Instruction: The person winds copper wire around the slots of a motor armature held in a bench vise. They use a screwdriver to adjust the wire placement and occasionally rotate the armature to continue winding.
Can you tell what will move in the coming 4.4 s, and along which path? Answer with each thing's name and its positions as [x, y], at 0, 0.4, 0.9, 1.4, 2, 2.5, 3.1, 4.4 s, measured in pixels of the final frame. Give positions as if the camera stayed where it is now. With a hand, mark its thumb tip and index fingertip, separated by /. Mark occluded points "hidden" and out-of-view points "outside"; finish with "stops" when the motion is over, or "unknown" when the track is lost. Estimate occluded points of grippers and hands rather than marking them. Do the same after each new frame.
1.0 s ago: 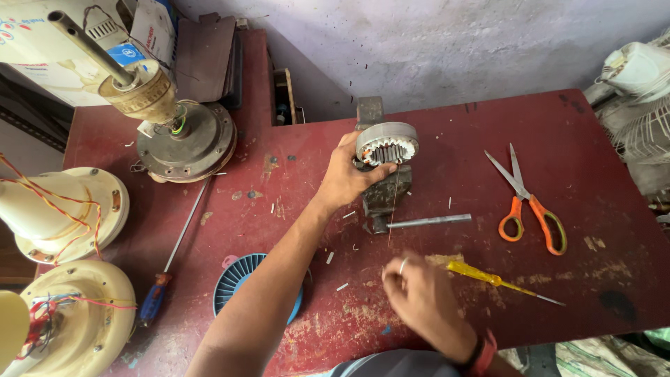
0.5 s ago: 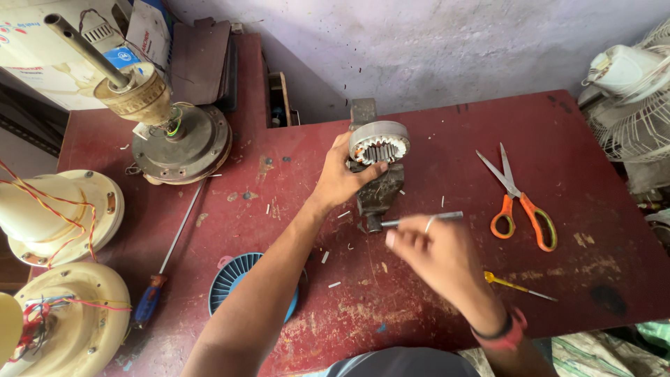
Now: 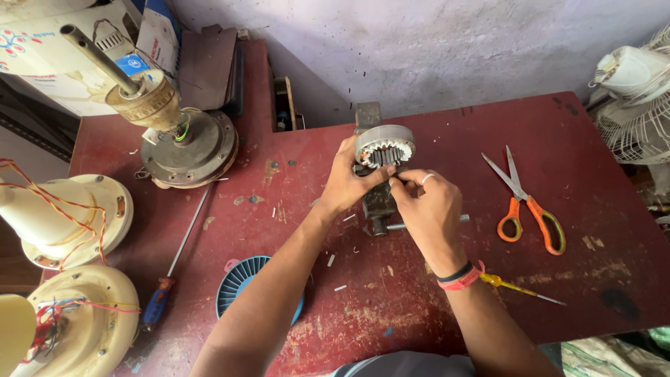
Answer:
thin copper wire: [394, 178] [395, 180] [399, 192] [402, 169] [390, 160] [390, 167] [395, 182] [396, 177]
left hand: [390, 172]/[380, 142] [397, 174]/[381, 141] [383, 173]/[379, 141] [390, 168]/[382, 141] [371, 171]/[376, 141] [384, 174]/[381, 150] stops
right hand: [394, 180]/[400, 175] [394, 183]/[398, 185] [400, 196]/[401, 195] [404, 167]/[406, 175] [389, 159]/[394, 162] [391, 169]/[399, 163] [396, 190]/[399, 185] [396, 182]/[400, 177]

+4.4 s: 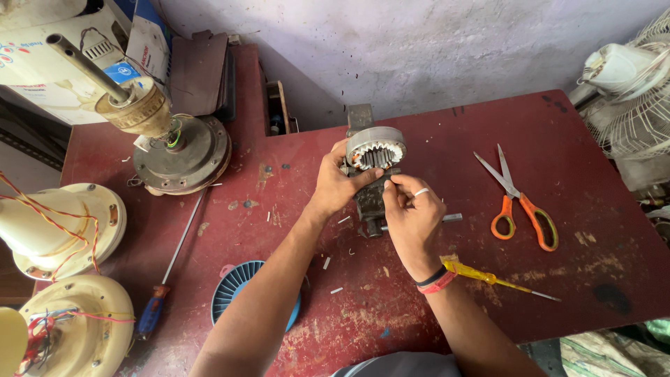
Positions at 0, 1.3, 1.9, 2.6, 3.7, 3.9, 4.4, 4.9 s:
thin copper wire: [388, 178] [432, 208] [415, 249] [427, 267] [388, 171] [391, 182] [403, 212] [392, 185]
right hand: [388, 183]/[392, 178] [477, 233]/[475, 225] [447, 337]/[443, 334] outside [392, 171]/[395, 165] [397, 182]/[398, 179] [412, 230]/[418, 222] [397, 187]/[397, 188]

